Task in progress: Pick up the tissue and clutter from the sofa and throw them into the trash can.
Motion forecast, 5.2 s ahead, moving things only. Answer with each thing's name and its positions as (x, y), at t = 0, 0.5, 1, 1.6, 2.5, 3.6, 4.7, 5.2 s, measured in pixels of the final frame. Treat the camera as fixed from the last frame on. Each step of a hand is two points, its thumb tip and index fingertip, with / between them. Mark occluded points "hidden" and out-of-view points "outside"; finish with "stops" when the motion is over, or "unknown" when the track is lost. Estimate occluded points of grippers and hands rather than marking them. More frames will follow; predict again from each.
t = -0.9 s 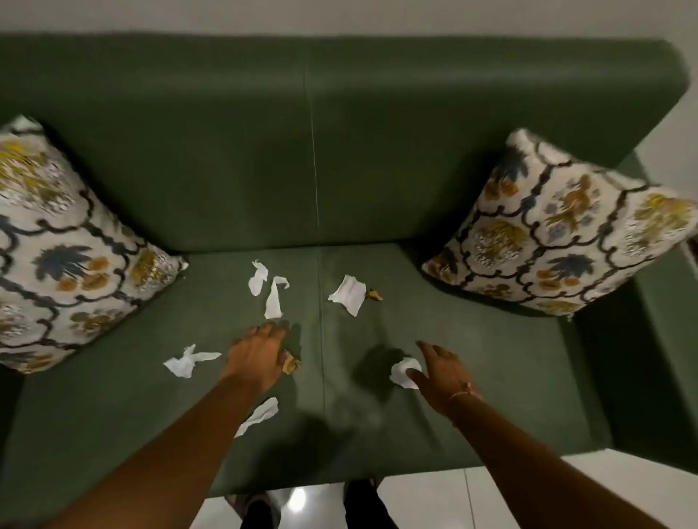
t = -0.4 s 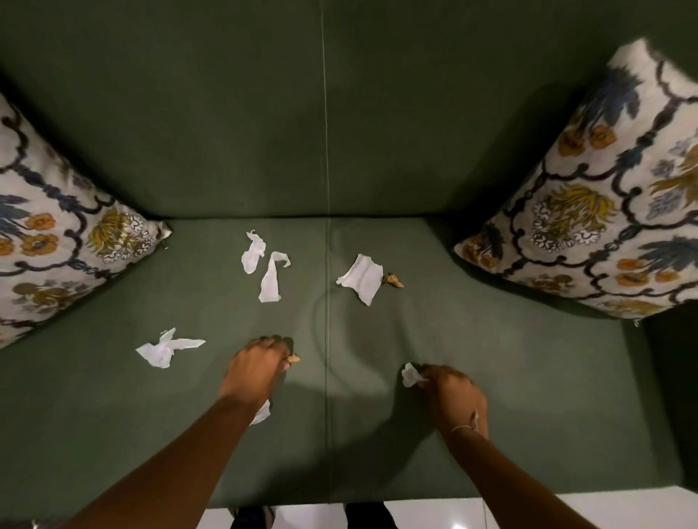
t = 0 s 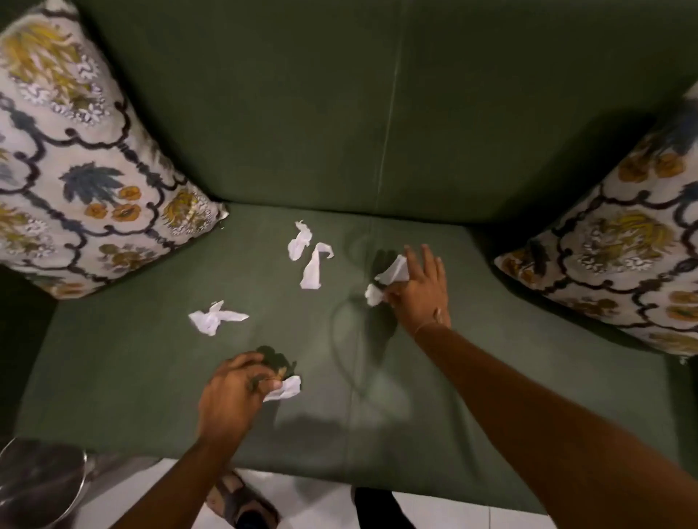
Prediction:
small crumpled white tissue: (374, 294) (377, 295) (186, 353) (38, 485) hidden hidden hidden hidden
wide white tissue piece: (394, 270) (395, 274) (199, 334) (21, 477) hidden hidden hidden hidden
folded white tissue strip: (285, 388) (272, 382) (54, 434) (13, 485) hidden hidden hidden hidden
twisted white tissue with a tail: (214, 317) (214, 317) (214, 317) (214, 317) (214, 317) (272, 258) (223, 305) (48, 484)
long hooked white tissue strip: (314, 267) (314, 267) (314, 267) (314, 267) (314, 267) (314, 267) (268, 328) (83, 461)
tan food scrap: (280, 374) (263, 403) (59, 453) hidden hidden hidden hidden hidden
left hand: (278, 388)/(278, 383) (258, 409)/(258, 409) (49, 459)/(56, 458) outside/(2, 505) (107, 382)/(117, 361) (260, 256)/(270, 241) (197, 302)/(212, 294) (11, 498)/(19, 493)
right hand: (380, 293)/(383, 286) (392, 298)/(397, 293) (195, 362)/(196, 352) (26, 481)/(47, 463) (256, 353)/(258, 334) (334, 296)/(330, 265) (271, 344)/(273, 339) (94, 475)/(87, 475)

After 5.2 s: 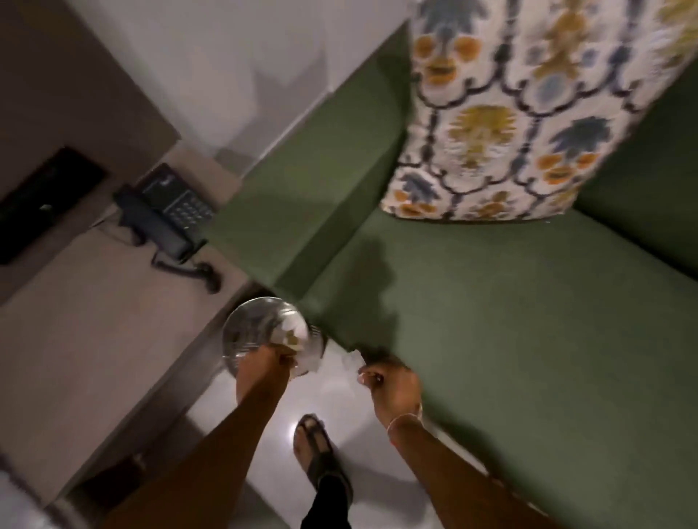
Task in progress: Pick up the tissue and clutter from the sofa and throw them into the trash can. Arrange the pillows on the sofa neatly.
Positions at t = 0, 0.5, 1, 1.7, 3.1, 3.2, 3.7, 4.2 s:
twisted white tissue with a tail: (306, 361) (263, 345) hidden hidden hidden hidden hidden hidden
long hooked white tissue strip: (353, 363) (270, 340) hidden hidden hidden hidden hidden hidden
floral patterned pillow: (523, 109) (523, 109) (523, 109) (492, 127) (518, 186) stops
left hand: (289, 358)/(290, 356) (262, 349)/(259, 343) (267, 345)/(272, 333) (462, 158)/(437, 136) outside outside outside outside
right hand: (362, 382)/(356, 378) (278, 346)/(281, 345) (312, 353)/(310, 339) (582, 155)/(631, 133) outside outside outside outside

